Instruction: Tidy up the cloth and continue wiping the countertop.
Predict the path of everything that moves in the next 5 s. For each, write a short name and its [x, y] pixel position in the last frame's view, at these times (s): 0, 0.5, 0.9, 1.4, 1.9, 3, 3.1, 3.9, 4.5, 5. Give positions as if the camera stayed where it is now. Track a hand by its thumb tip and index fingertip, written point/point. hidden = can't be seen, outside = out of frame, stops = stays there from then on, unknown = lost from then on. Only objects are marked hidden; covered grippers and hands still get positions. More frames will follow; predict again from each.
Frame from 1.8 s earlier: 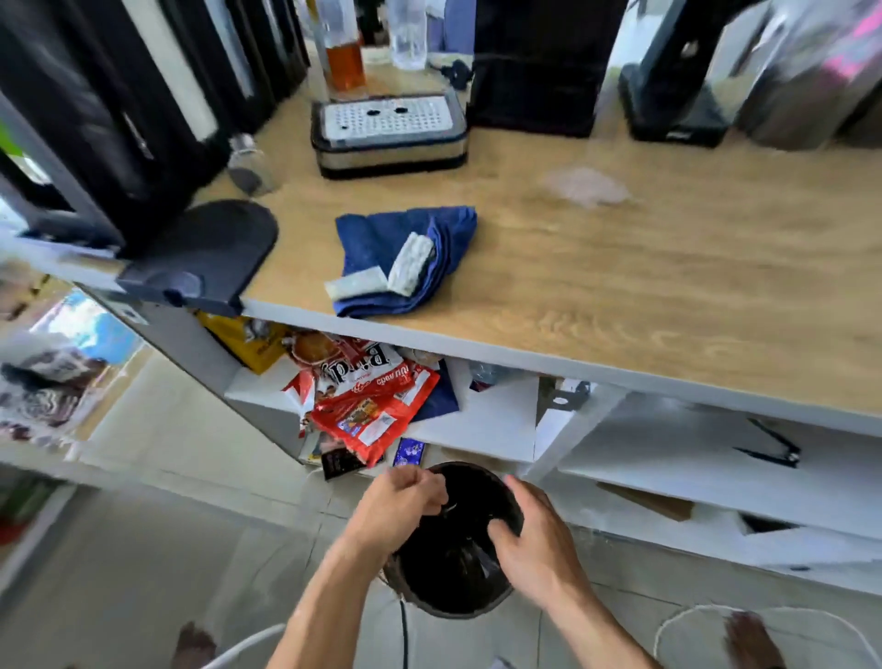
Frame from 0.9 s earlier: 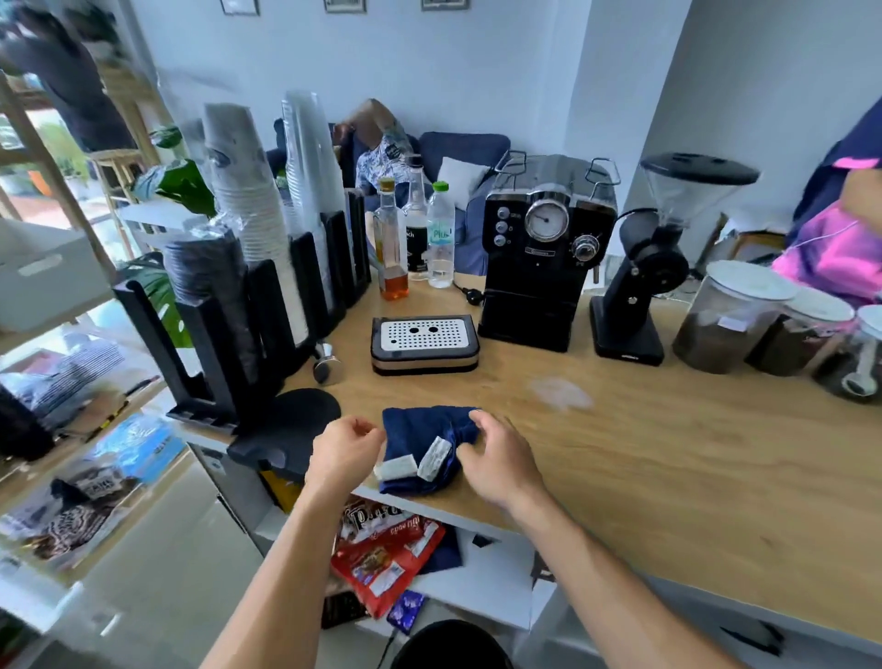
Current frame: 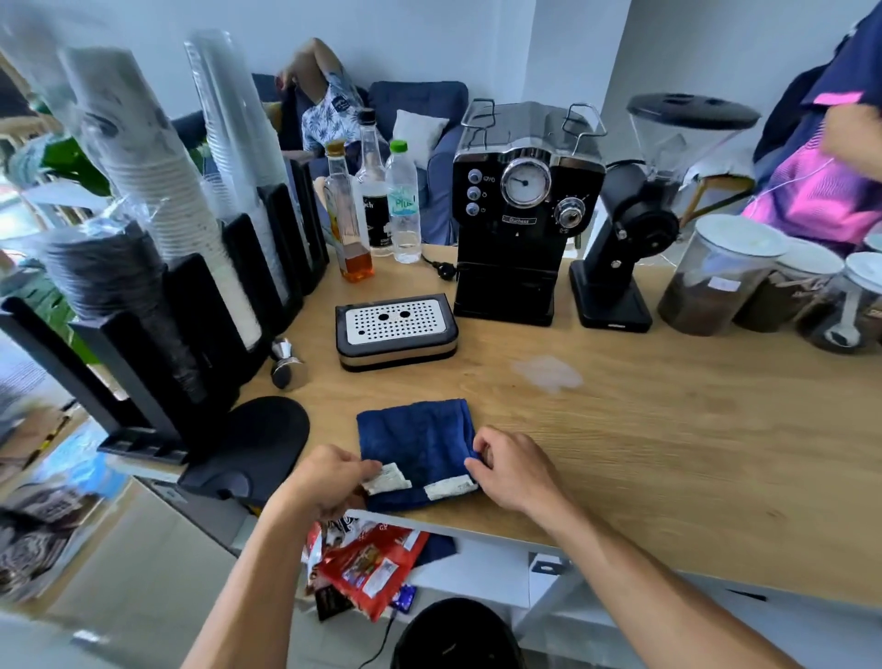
blue cloth with white tags: [418, 451] [427, 452] [423, 450] [416, 342] [438, 437] [447, 451] [447, 446] [432, 438] [451, 434] [455, 436]
left hand: [378, 465]/[365, 487] [377, 411]/[399, 420] [360, 425]/[365, 430] [343, 268]/[348, 275] [377, 484]/[379, 472] [390, 455]/[386, 471] [391, 430]/[385, 448] [404, 412]/[402, 377] [368, 412]/[369, 381] [354, 415]/[353, 386]
right hand: [467, 456]/[476, 456] [485, 431]/[483, 437] [466, 410]/[462, 410] [466, 250]/[456, 256] [501, 451]/[505, 453] [505, 427]/[497, 436] [498, 405]/[492, 416] [435, 420]/[441, 385] [394, 422]/[410, 390] [418, 427]/[413, 394]

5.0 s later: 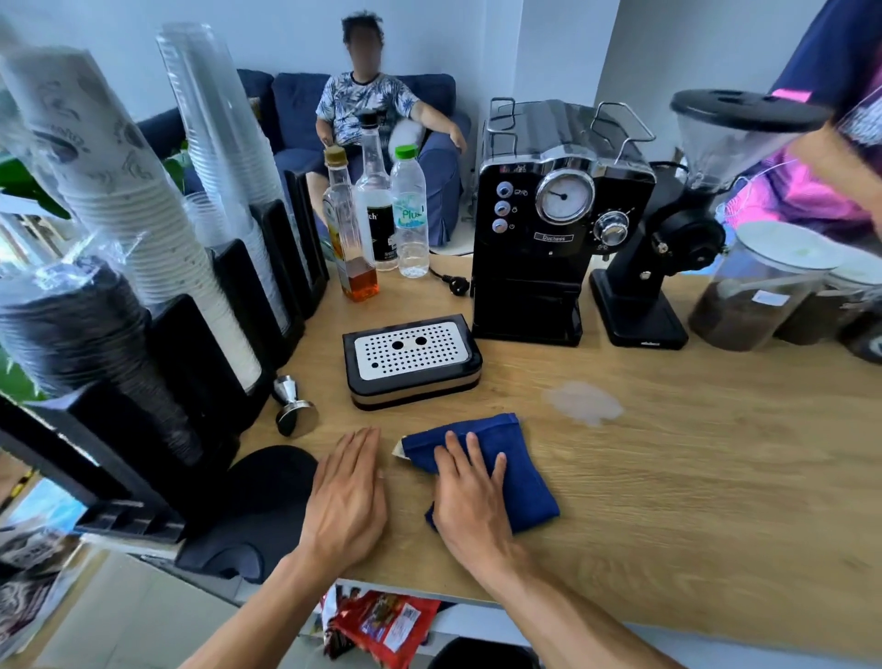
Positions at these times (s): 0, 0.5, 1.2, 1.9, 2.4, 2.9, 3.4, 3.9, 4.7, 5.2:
blue cloth with white tags: [482, 472] [549, 426] [685, 386] [593, 386] [637, 457] [601, 400] [665, 513] [632, 456] [661, 559] [560, 403]
left hand: [380, 471]/[373, 431] [461, 448]/[442, 408] [544, 429]/[515, 379] [537, 436]/[509, 377] [534, 439]/[504, 381] [533, 445]/[504, 387] [534, 465]/[510, 396] [525, 472]/[498, 401] [510, 476]/[486, 407] [481, 450]/[468, 396]
right hand: [449, 475]/[440, 435] [564, 414]/[548, 403] [702, 367]/[681, 365] [555, 381]/[568, 350] [587, 470]/[614, 415] [553, 394]/[578, 360] [622, 514]/[630, 459] [580, 438]/[610, 404] [627, 558]/[627, 499] [524, 394]/[538, 364]

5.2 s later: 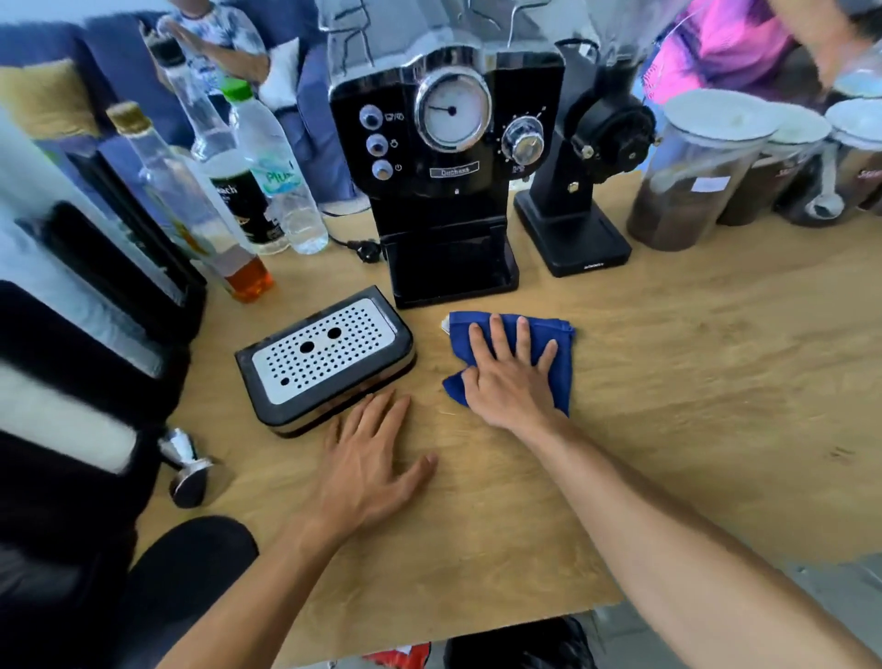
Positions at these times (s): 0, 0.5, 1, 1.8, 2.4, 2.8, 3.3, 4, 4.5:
blue cloth with white tags: [510, 363] [543, 438] [560, 445] [589, 522] [446, 406] [529, 524] [453, 446] [527, 559] [398, 442]
left hand: [433, 450]/[405, 387] [421, 449]/[394, 390] [407, 459]/[382, 396] [397, 475]/[370, 414] [358, 485]/[339, 420] [362, 507]/[338, 439] [347, 508]/[328, 438] [341, 519]/[321, 452] [300, 537]/[285, 466]
right hand: [468, 365]/[476, 324] [517, 456]/[498, 404] [516, 444]/[522, 391] [570, 547]/[534, 479] [407, 414]/[399, 370] [510, 559]/[474, 494] [407, 448]/[413, 398] [509, 605]/[464, 526] [350, 461]/[353, 405]

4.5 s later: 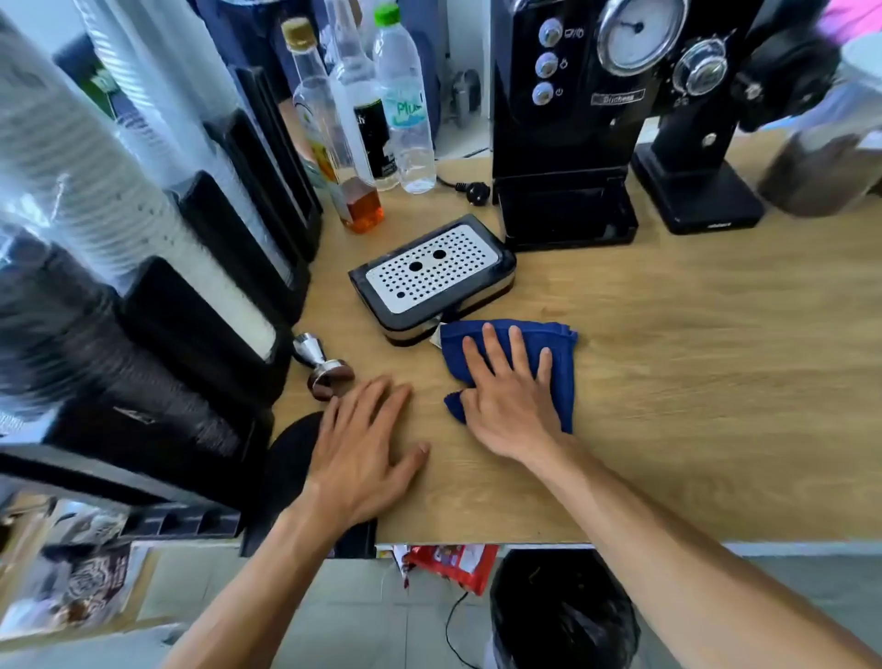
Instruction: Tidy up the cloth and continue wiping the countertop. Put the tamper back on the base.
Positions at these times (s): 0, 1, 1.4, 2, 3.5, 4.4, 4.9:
blue cloth with white tags: [510, 375] [463, 393] [563, 506] [445, 400] [573, 487] [559, 490] [559, 490]
left hand: [425, 441]/[405, 382] [392, 451]/[376, 406] [393, 459]/[374, 412] [365, 459]/[347, 413] [555, 509]/[518, 408] [466, 450]/[426, 384] [341, 480]/[282, 447]
right hand: [464, 386]/[467, 337] [421, 404]/[418, 354] [544, 555]/[493, 486] [397, 409]/[406, 356] [572, 509]/[570, 415] [569, 420]/[561, 364] [359, 345]/[371, 324]

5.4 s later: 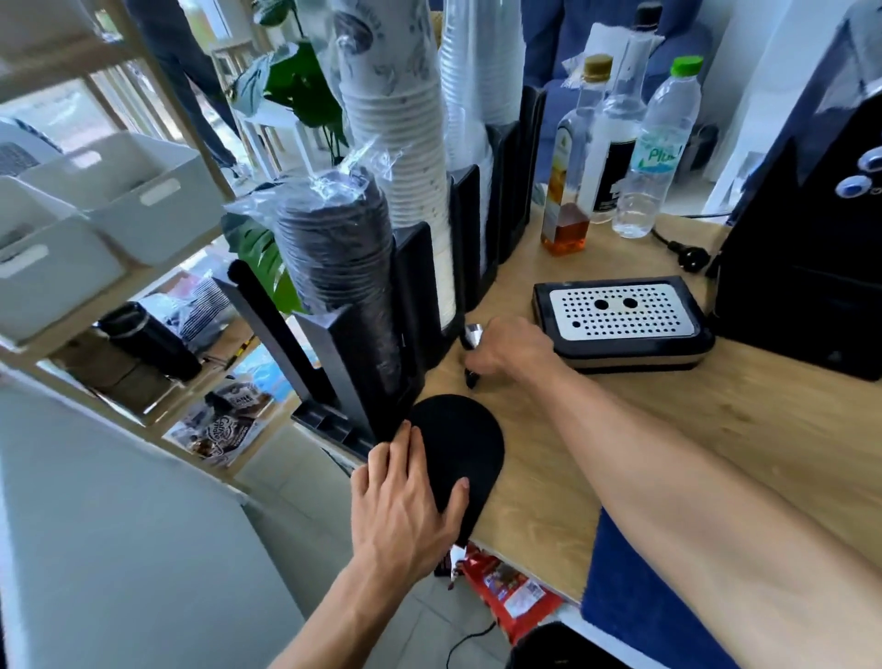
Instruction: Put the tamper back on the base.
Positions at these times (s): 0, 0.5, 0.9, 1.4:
metal coffee tamper: [474, 352] [477, 362] [452, 400] [442, 416]
right hand: [464, 352]/[488, 341] [469, 370]/[487, 381] [444, 413]/[469, 426] [446, 427]/[451, 415]

